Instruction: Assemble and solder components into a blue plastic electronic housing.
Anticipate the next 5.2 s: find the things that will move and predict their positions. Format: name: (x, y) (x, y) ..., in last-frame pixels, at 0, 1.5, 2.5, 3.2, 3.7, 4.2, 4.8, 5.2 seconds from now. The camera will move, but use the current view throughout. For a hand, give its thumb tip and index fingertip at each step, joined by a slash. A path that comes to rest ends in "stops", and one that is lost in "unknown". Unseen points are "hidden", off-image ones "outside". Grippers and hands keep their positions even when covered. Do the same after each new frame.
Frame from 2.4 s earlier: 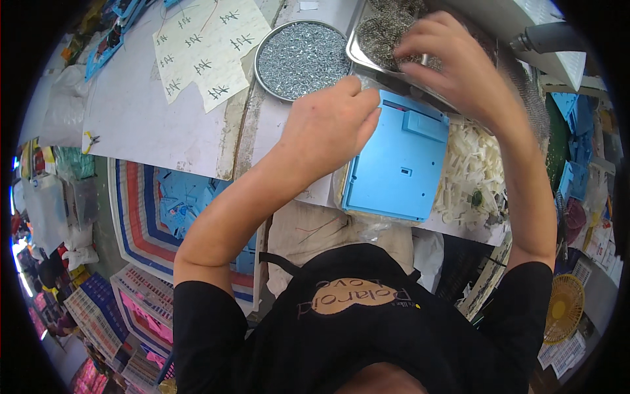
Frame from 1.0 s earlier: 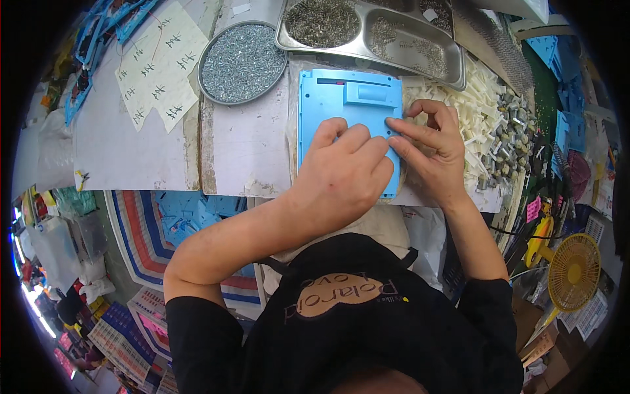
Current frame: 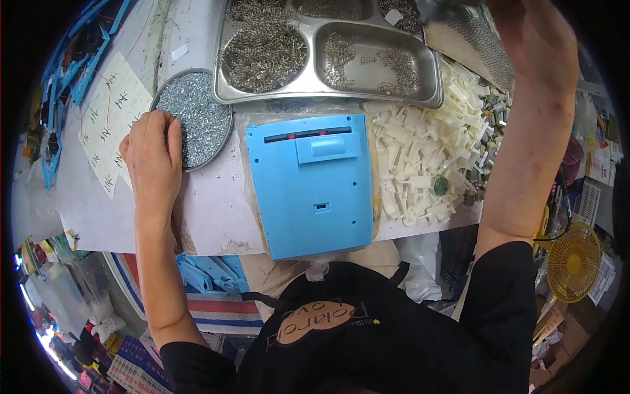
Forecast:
grey electric screwdriver: (448, 8) (527, 354) (493, 312) (451, 323) (490, 277) (490, 74) (497, 334) (415, 367)
left hand: (178, 121)/(170, 123) (343, 263)/(340, 261) (332, 222)/(328, 219) (337, 217)/(333, 212) (338, 218)/(332, 215) (338, 220)/(334, 215) (321, 229)/(316, 222) (297, 219)/(284, 216)

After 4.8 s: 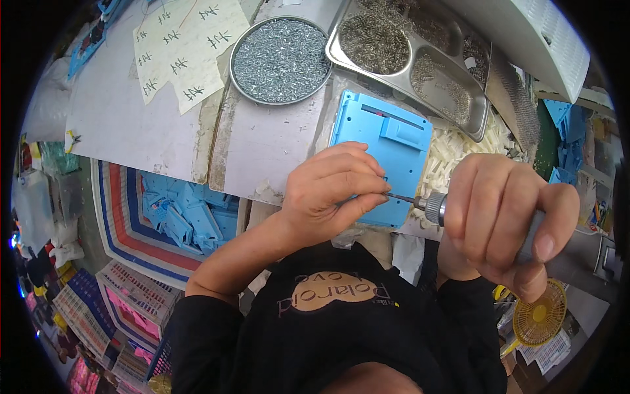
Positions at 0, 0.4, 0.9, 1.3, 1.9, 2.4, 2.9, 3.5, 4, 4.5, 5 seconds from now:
grey electric screwdriver: (546, 236) (535, 223) (479, 67) (477, 91) (509, 221) (477, 235) (414, 237) (447, 292) (399, 297) (545, 258) (542, 230)
left hand: (377, 198)/(383, 189) (360, 183)/(361, 174) (367, 190)/(353, 183) (367, 192)/(354, 183) (342, 172)/(344, 165) (316, 136)/(311, 122) (284, 57)/(270, 58) (323, 200)/(327, 194) (320, 203)/(343, 185) (360, 195)/(383, 177) (380, 191)/(404, 172)
right hand: (516, 294)/(541, 256) (514, 264)/(533, 216) (378, 59)/(385, 42) (379, 94)/(392, 85) (486, 257)/(479, 195) (420, 240)/(407, 184) (311, 207)/(326, 192) (398, 306)/(390, 252) (323, 263)/(339, 240) (510, 235)/(515, 192) (500, 201)/(504, 176)

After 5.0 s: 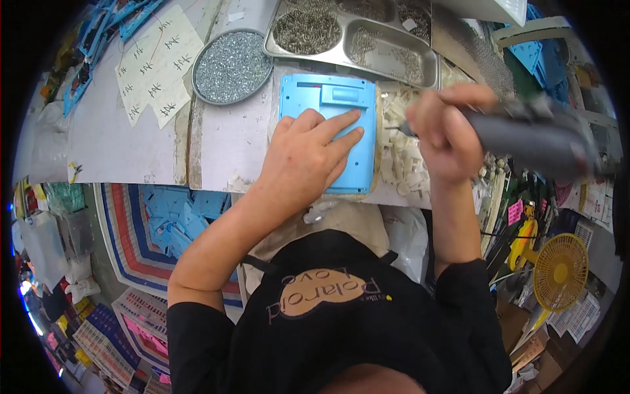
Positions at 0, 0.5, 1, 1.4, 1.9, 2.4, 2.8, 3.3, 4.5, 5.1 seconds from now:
closed blue plastic housing: (327, 133) (326, 130) (269, 77) (209, 230) hidden hidden hidden hidden hidden hidden
grey electric screwdriver: (512, 136) (506, 159) (553, 151) (525, 103) (528, 106) (534, 107) outside stops
open blue housing with circuit board: hidden hidden hidden hidden hidden (82, 41) (103, 158) (332, 130) (343, 122) (329, 131)
left hand: (341, 157)/(359, 133) (340, 152)/(359, 131) (225, 89)/(199, 70) (197, 238)/(196, 253) (73, 66)/(66, 75) (93, 59)/(96, 58) (122, 101)/(137, 84) (306, 34)/(307, 28) (333, 209)/(347, 198) (291, 214)/(285, 212)
right hand: (449, 120)/(442, 90) (450, 145)/(445, 120) (540, 155)/(538, 98) (495, 84)/(487, 55) (497, 89)/(487, 61) (510, 86)/(503, 60) (436, 91)/(417, 88) (375, 116)/(355, 84) (344, 204)/(341, 176) (301, 199)/(303, 181)

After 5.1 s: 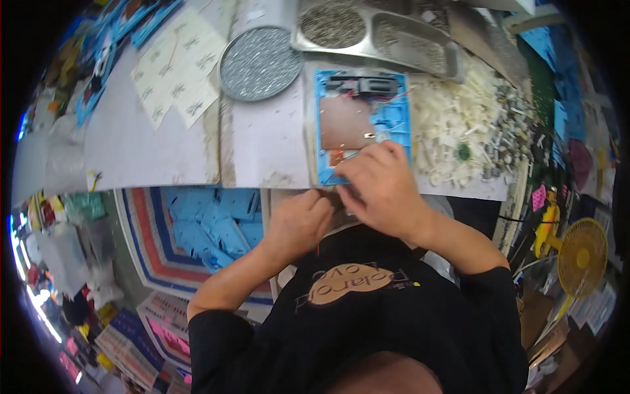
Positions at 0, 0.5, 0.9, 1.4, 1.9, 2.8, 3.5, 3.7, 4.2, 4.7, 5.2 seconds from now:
open blue housing with circuit board: (363, 126) (363, 126) (363, 131) (361, 138) (365, 130) (352, 133) stops
small round black speaker: hidden hidden hidden hidden outside (382, 163) stops
white plastic slider with stem: hidden hidden hidden hidden hidden hidden (470, 142) (484, 153) (431, 171) (441, 177) (449, 178)
small metal spring: hidden hidden hidden hidden hidden hidden hidden hidden (403, 173) (417, 179) (426, 180)
left hand: (327, 212)/(322, 210) (324, 200)/(325, 183) (324, 196)/(326, 184) (324, 202)/(328, 189) (326, 193)/(328, 180) (318, 197)/(321, 181) (390, 42)/(382, 37) (406, 43)/(404, 35) (386, 171)/(398, 171) (392, 147)/(395, 130) (387, 141)/(386, 133)

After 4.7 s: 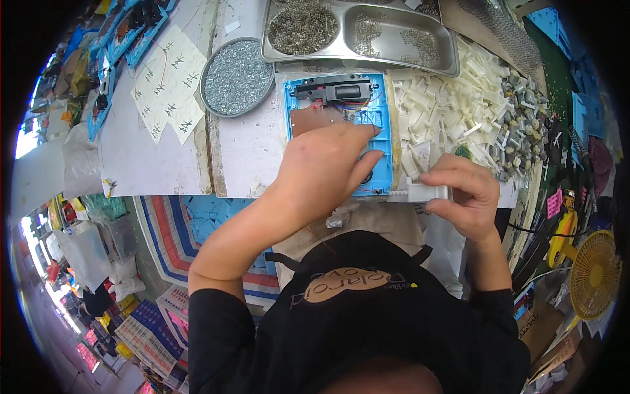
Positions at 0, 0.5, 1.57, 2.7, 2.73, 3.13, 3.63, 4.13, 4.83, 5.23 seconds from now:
white plastic slider with stem: (425, 191) (438, 191) (379, 149) hidden hidden hidden hidden (364, 148) (374, 149) (374, 149)
small metal spring: (397, 193) (410, 193) hidden hidden hidden hidden hidden hidden hidden hidden
left hand: (372, 157)/(376, 137) (372, 147)/(372, 139) (342, 136)/(338, 131) (302, 107)/(302, 103) (303, 103)/(302, 102) (308, 107)/(307, 102) (305, 120)/(307, 106) (329, 140)/(325, 138) (325, 123)/(321, 121) (358, 152)/(360, 138)
right hand: (419, 213)/(421, 181) (430, 210)/(437, 178) (388, 162)/(389, 143) (331, 138)/(329, 127) (331, 135)/(327, 126) (321, 108)/(316, 103) (337, 117)/(342, 114) (378, 159)/(376, 143) (474, 173)/(478, 164) (498, 72)/(498, 65)

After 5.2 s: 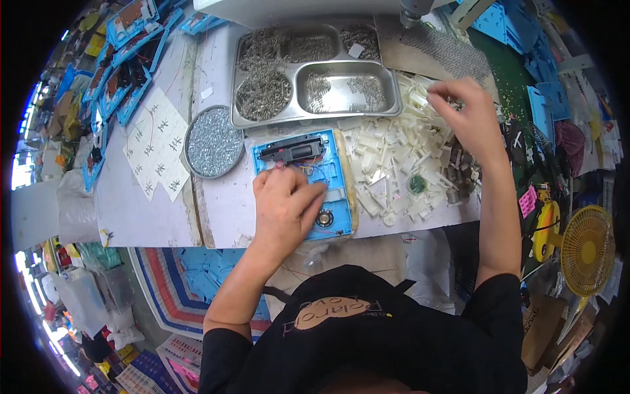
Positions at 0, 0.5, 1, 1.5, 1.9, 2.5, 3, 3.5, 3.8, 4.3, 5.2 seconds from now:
small grey plastic button: hidden (474, 163) (455, 171) (471, 182) (485, 193) (430, 183) (423, 183) (375, 218) (358, 217) (358, 225) (347, 231)
left hand: (320, 199)/(320, 187) (264, 234)/(267, 227) (424, 185)/(421, 159) (464, 160)/(453, 160) (452, 82)/(440, 71) (481, 58)/(475, 52) (322, 228)/(328, 217) (347, 238)/(341, 213) (348, 236)/(338, 209) (346, 238)/(337, 216) (337, 239)/(331, 234)
right hand: (436, 98)/(436, 91) (476, 167)/(475, 156) (458, 180)/(459, 163) (464, 196)/(474, 163) (477, 207)/(488, 177) (434, 195)/(429, 172) (428, 190)/(419, 172) (377, 233)/(367, 199) (363, 228)/(349, 199) (359, 235)/(352, 197) (360, 242)/(351, 231)

